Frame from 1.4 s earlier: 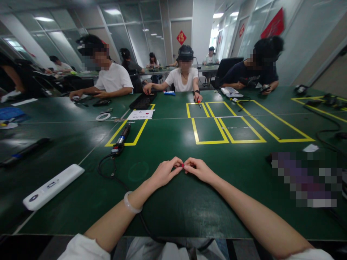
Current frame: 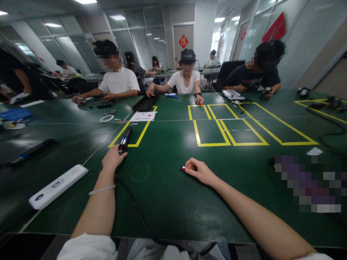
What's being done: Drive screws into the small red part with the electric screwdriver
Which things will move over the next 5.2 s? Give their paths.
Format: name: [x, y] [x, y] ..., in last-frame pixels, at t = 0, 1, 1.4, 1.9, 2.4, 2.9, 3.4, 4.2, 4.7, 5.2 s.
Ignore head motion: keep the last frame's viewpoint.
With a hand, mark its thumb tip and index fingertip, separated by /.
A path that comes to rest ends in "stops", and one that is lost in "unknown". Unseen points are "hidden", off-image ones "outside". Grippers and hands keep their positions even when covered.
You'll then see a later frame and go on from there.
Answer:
black and blue corded electric screwdriver: [125, 140] [171, 147] [187, 154] [187, 154] [182, 151] [143, 139] [130, 139] stops
left hand: [127, 152]/[121, 146] [169, 163]/[168, 151] [182, 172]/[184, 157] [184, 172]/[184, 156] [179, 166]/[178, 152] [143, 151]/[138, 143] [130, 150]/[125, 145] [185, 171]/[189, 161] [187, 172]/[188, 169] [178, 162]/[178, 161]

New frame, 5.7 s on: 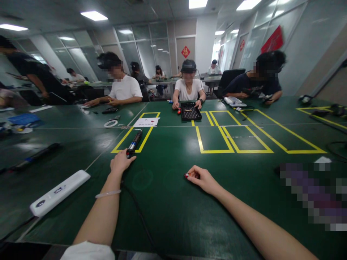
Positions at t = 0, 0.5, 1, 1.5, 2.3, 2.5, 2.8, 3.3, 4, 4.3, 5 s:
black and blue corded electric screwdriver: [133, 144] [143, 147] [179, 156] [188, 161] [188, 161] [188, 160] [175, 154] [135, 146] stops
small red part: [186, 176] [186, 175] [187, 174] [185, 176] [184, 176] [183, 176] hidden hidden hidden [164, 160] [189, 171]
left hand: [135, 156]/[127, 149] [146, 159]/[141, 153] [178, 174]/[175, 159] [185, 182]/[184, 166] [186, 181]/[185, 164] [185, 179]/[185, 163] [171, 170]/[170, 156] [135, 156]/[131, 149] [132, 153]/[130, 153] [163, 157]/[164, 156] [188, 175]/[191, 172]

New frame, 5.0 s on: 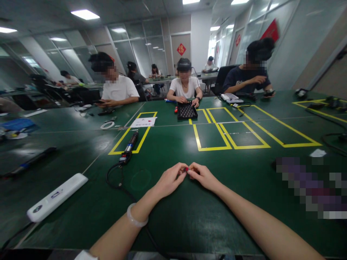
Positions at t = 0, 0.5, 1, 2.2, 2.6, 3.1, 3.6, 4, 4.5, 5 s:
black and blue corded electric screwdriver: [130, 147] [130, 147] [130, 146] [183, 158] [184, 160] [183, 158] [148, 147] [124, 148] stops
small red part: [187, 169] [185, 171] [185, 173] [185, 174] [182, 175] hidden hidden hidden hidden hidden
left hand: [186, 173]/[189, 170] [185, 174]/[186, 171] [132, 156]/[124, 152] [181, 178]/[180, 162] [184, 181]/[182, 163] [181, 176]/[182, 159] [149, 159]/[145, 149] [125, 158]/[119, 152] [122, 157]/[118, 159] [146, 155]/[147, 152]
right hand: [188, 172]/[189, 175] [187, 174]/[188, 171] stops

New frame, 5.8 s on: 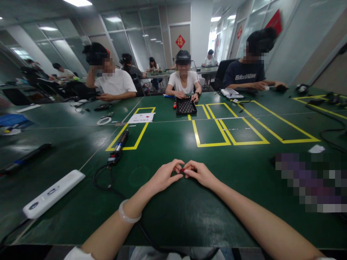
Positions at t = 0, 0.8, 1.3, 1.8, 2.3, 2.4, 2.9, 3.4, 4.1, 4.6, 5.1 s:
black and blue corded electric screwdriver: [119, 146] [119, 146] [128, 145] [176, 152] [184, 156] [183, 156] [180, 154] [138, 143] [121, 143] stops
left hand: [183, 175]/[185, 166] [132, 153]/[123, 144] [135, 157]/[127, 153] [176, 170]/[173, 156] [183, 176]/[182, 160] [183, 176]/[182, 160] [178, 171]/[179, 155] [140, 153]/[135, 145] [123, 151]/[120, 151] [182, 176]/[186, 162] [183, 178]/[185, 171]
right hand: [184, 171]/[184, 172] [184, 172]/[185, 171] [183, 172]/[185, 171] [184, 171]/[186, 171] [183, 175]/[185, 174] [183, 175]/[184, 175] [185, 174]/[182, 168] [186, 174]/[182, 170] [186, 174]/[182, 170] [183, 181]/[180, 175] [183, 173]/[185, 177]

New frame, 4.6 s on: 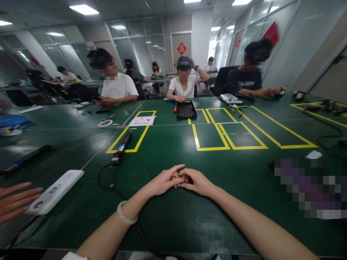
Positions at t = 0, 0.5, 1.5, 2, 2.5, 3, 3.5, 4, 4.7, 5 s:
black and blue corded electric screwdriver: [123, 147] [123, 147] [123, 146] [137, 147] [177, 156] [183, 160] [183, 158] [153, 147] [123, 146] [124, 147]
left hand: [182, 179]/[186, 165] [183, 181]/[184, 174] [126, 156]/[118, 150] [141, 160]/[135, 153] [176, 175]/[174, 161] [180, 179]/[180, 164] [182, 174]/[180, 159] [151, 158]/[148, 149] [121, 153]/[117, 155] [168, 163]/[171, 158]
right hand: [182, 185]/[180, 179] [183, 176]/[184, 181] [183, 179]/[183, 177] [182, 179]/[182, 177] [185, 175]/[185, 173] [184, 177]/[183, 176] [184, 175]/[181, 175] [185, 177]/[181, 174] [185, 178]/[181, 175] [185, 177]/[180, 172]

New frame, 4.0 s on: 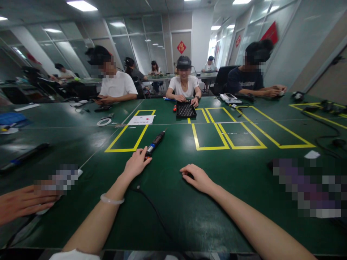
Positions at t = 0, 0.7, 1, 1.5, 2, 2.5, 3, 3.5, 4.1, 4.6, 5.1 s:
black and blue corded electric screwdriver: [152, 147] [122, 145] [123, 146] [123, 146] [123, 146] [123, 146] [124, 145] [149, 147] [182, 159] [185, 159] [177, 153]
left hand: [151, 158]/[147, 148] [120, 152]/[116, 154] [167, 162]/[171, 158] [182, 174]/[184, 167] [183, 175]/[184, 170] [164, 158]/[164, 154] [127, 157]/[120, 152] [151, 161]/[146, 153] [180, 178]/[180, 162] [182, 179]/[182, 161] [172, 169]/[172, 154]

